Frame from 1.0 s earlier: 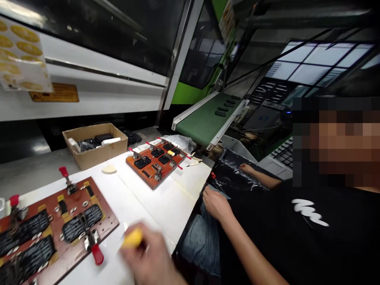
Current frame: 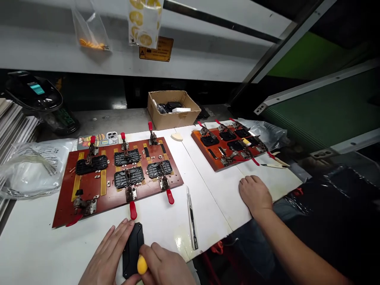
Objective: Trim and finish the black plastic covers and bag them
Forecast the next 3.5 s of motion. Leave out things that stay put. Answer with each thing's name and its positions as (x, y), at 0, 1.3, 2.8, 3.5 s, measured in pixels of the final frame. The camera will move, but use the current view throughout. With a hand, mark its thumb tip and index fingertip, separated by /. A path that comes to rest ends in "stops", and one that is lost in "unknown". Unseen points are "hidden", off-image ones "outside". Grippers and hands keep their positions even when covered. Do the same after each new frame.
yellow and white applicator bottle: (142, 264) (153, 273) (155, 278) (144, 236)
right hand: (142, 268)/(138, 248) (150, 267)/(142, 261) (152, 273)/(142, 262) (146, 246)/(141, 239)

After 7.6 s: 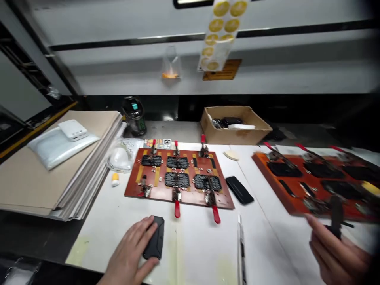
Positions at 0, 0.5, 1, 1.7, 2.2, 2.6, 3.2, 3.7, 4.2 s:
black plastic cover: (155, 238) (152, 234) (148, 230) (148, 230) (148, 230) (148, 230) (148, 230) (151, 229) (141, 225)
small clear plastic bag: hidden hidden hidden (123, 211) (127, 221) (135, 224) (122, 230) (110, 229) (121, 222)

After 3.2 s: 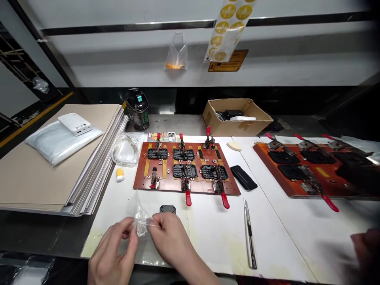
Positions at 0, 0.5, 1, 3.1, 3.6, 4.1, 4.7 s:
black plastic cover: (167, 211) (167, 220) (160, 216) hidden hidden hidden hidden
small clear plastic bag: (141, 222) (126, 222) (135, 214) hidden hidden hidden hidden
black plastic cover: (243, 177) (243, 177) (243, 177) (243, 177) (265, 176) (225, 231) (214, 229)
left hand: (130, 229)/(131, 221) (117, 230)/(118, 231) (137, 216)/(136, 220) unknown
right hand: (154, 229)/(162, 239) (148, 234)/(149, 211) (172, 215)/(168, 222) (218, 198)/(215, 206) (304, 130)/(289, 133) (266, 216)/(248, 200) (233, 225)/(223, 204)

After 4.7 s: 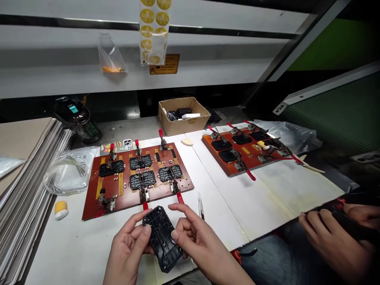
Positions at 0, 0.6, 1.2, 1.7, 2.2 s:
black plastic cover: (163, 238) (145, 167) (106, 185) (103, 187) (103, 189)
left hand: (150, 223)/(151, 211) (78, 208)/(87, 207) (98, 192)/(102, 186) (98, 193)/(102, 181) (98, 193)/(99, 181)
right hand: (173, 231)/(169, 209) (149, 170)/(152, 162) (118, 177)/(122, 172) (111, 184)/(116, 184) (97, 219)/(109, 237)

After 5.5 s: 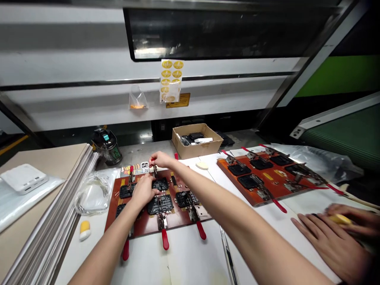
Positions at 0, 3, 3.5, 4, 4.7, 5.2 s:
black plastic cover: (159, 185) (206, 270) (197, 268) (188, 268) (189, 275) outside
left hand: (160, 188)/(156, 181) (217, 274)/(217, 251) (210, 275)/(210, 252) (197, 264)/(200, 252) (201, 266)/(204, 259) outside/(190, 284)

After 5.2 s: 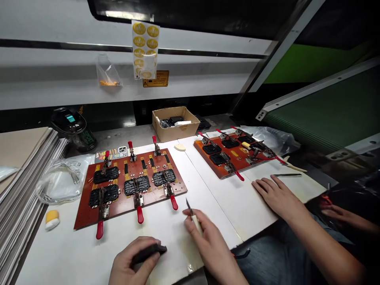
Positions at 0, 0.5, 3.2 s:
black plastic cover: (148, 253) (147, 261) (137, 254)
slim metal utility knife: (195, 219) (201, 206) hidden
left hand: (158, 249)/(159, 244) (131, 273)/(156, 247) (138, 254)/(143, 230)
right hand: (187, 216)/(186, 216) (199, 208)/(198, 203) unknown

